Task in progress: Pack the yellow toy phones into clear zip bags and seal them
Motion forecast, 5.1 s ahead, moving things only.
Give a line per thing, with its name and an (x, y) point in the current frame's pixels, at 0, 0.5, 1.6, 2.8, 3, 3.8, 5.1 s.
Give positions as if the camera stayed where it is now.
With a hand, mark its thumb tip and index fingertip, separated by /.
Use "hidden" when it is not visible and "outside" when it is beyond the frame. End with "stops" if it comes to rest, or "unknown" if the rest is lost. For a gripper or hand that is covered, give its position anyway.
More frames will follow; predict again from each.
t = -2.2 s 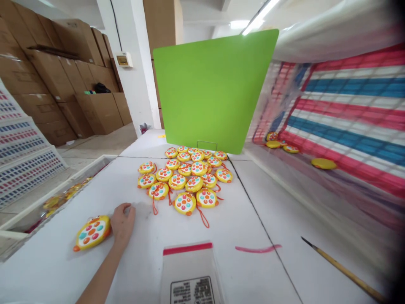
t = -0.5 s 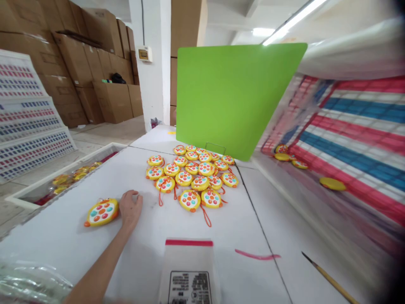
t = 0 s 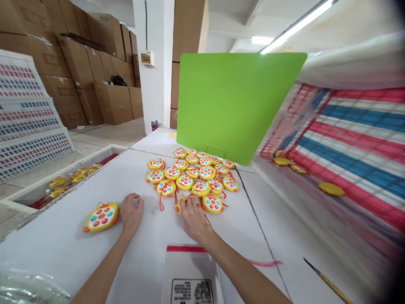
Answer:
yellow toy phone: (188, 203) (217, 236) (218, 271) (210, 250) (210, 251) (207, 261) (205, 303)
clear bag with red seal: (191, 279) (201, 294) (202, 302) outside outside outside outside
pink seal backing strip: (187, 249) (203, 251) (196, 249) (193, 250) (195, 249) hidden (213, 248)
left hand: (139, 199)/(140, 196) (187, 251)/(192, 246) (194, 268)/(195, 244) (179, 250)/(177, 246) (189, 248)/(189, 254) (191, 247)/(189, 256) (193, 251)/(196, 256)
right hand: (189, 215)/(181, 202) (219, 240)/(216, 227) (224, 265)/(215, 246) (219, 254)/(215, 235) (220, 255)/(216, 234) (217, 258)/(208, 240) (222, 238)/(219, 240)

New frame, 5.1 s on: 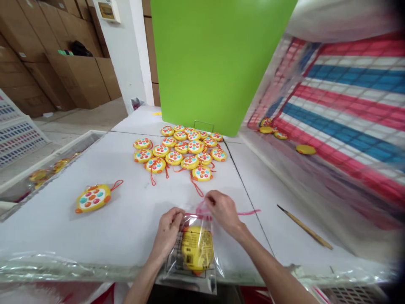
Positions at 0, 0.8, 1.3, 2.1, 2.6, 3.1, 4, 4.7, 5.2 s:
yellow toy phone: (197, 247) (200, 245) (205, 244) (97, 130) hidden hidden hidden hidden hidden
yellow toy phone: (202, 173) (202, 173) (202, 173) (203, 173) (209, 200) (211, 227) (197, 209) (194, 234) (194, 248)
clear bag with red seal: (194, 248) (199, 244) (202, 242) (95, 131) hidden hidden hidden hidden hidden
clear bag with red seal: hidden (178, 262) (178, 262) (188, 244) (193, 252) (194, 257) (193, 251) (190, 249) (191, 248)
pink seal backing strip: (201, 208) (244, 205) stops
pink seal backing strip: hidden hidden hidden (190, 215) (183, 216) (182, 216) hidden (184, 209) (182, 208)
right hand: (210, 200)/(207, 202) (209, 215)/(210, 215) (220, 218)/(215, 221) (209, 183)/(200, 168) (212, 207)/(207, 194) (222, 234)/(208, 218) (204, 207)/(201, 199) (200, 219)/(196, 227) (187, 211)/(184, 211)

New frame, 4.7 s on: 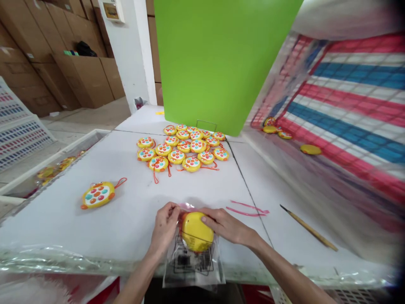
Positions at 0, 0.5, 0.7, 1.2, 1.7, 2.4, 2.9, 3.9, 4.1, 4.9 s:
yellow toy phone: (197, 231) (197, 245) (196, 246) (195, 244) (198, 243) (203, 239) (142, 152) hidden hidden hidden
yellow toy phone: (192, 164) (192, 164) (192, 164) (192, 164) (192, 164) (192, 164) (192, 164) (198, 180) (204, 191) (213, 238)
clear bag with red seal: (193, 247) (193, 245) (194, 246) (194, 243) (196, 246) (199, 244) (134, 153) hidden hidden hidden
pink seal backing strip: (187, 207) (185, 206) (202, 205) (228, 204) (250, 206) (250, 206) hidden hidden hidden hidden
loose orange lanyard: (209, 167) (209, 167) (209, 167) (209, 167) (209, 167) (209, 167) (209, 167) (183, 172) (190, 175) (190, 175)
left hand: (181, 206)/(183, 211) (184, 209)/(188, 208) (185, 211)/(191, 215) (180, 212)/(182, 216) (182, 213)/(181, 216) (179, 214)/(180, 221) (121, 160)/(121, 151) (193, 226)/(199, 218) (196, 224)/(199, 225) (191, 224)/(196, 210)
right hand: (203, 217)/(198, 225) (190, 209)/(186, 209) (187, 207)/(185, 211) (243, 200)/(241, 203) (218, 215)/(216, 215) (218, 216)/(212, 220) (212, 193)/(204, 186) (203, 187)/(202, 178) (207, 197)/(205, 187) (218, 238)/(215, 234)

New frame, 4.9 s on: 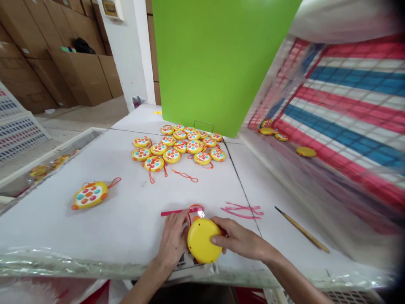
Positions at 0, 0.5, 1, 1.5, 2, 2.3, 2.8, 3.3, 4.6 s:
yellow toy phone: (205, 240) (196, 208) (195, 212) (195, 212) (194, 211) (194, 227) (191, 228) (188, 254) (188, 250)
clear bag with red seal: (186, 252) (189, 249) (192, 252) (193, 256) (191, 255) (188, 255) (190, 250) stops
pink seal backing strip: (177, 212) (174, 213) (176, 211) (178, 214) (177, 213) (182, 210) (176, 212) (188, 210) (211, 204)
left hand: (184, 226)/(191, 211) (190, 225)/(196, 224) (183, 226)/(187, 224) (175, 216)/(175, 214) (178, 216)/(180, 218) (178, 212)/(178, 219) (167, 207)/(168, 205) (175, 207)/(176, 213) (175, 213)/(177, 219)
right hand: (211, 240)/(208, 236) (203, 210)/(199, 204) (201, 213)/(198, 202) (202, 213)/(198, 200) (202, 212)/(199, 201) (199, 219)/(192, 213) (194, 214)/(186, 209) (187, 228)/(194, 232) (223, 199)/(221, 201)

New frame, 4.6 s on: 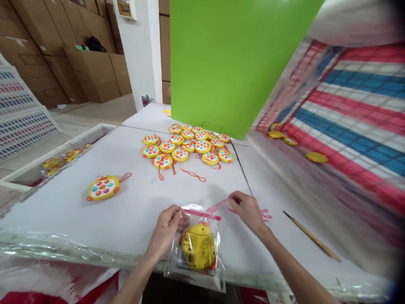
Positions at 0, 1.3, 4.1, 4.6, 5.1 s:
yellow toy phone: (210, 158) (210, 158) (210, 158) (214, 164) (218, 169)
pink seal backing strip: (219, 204) (222, 196) hidden hidden hidden
right hand: (231, 199)/(229, 202) (226, 215)/(218, 220) (205, 178)/(208, 166) (219, 173)/(213, 159) (220, 171)/(214, 161)

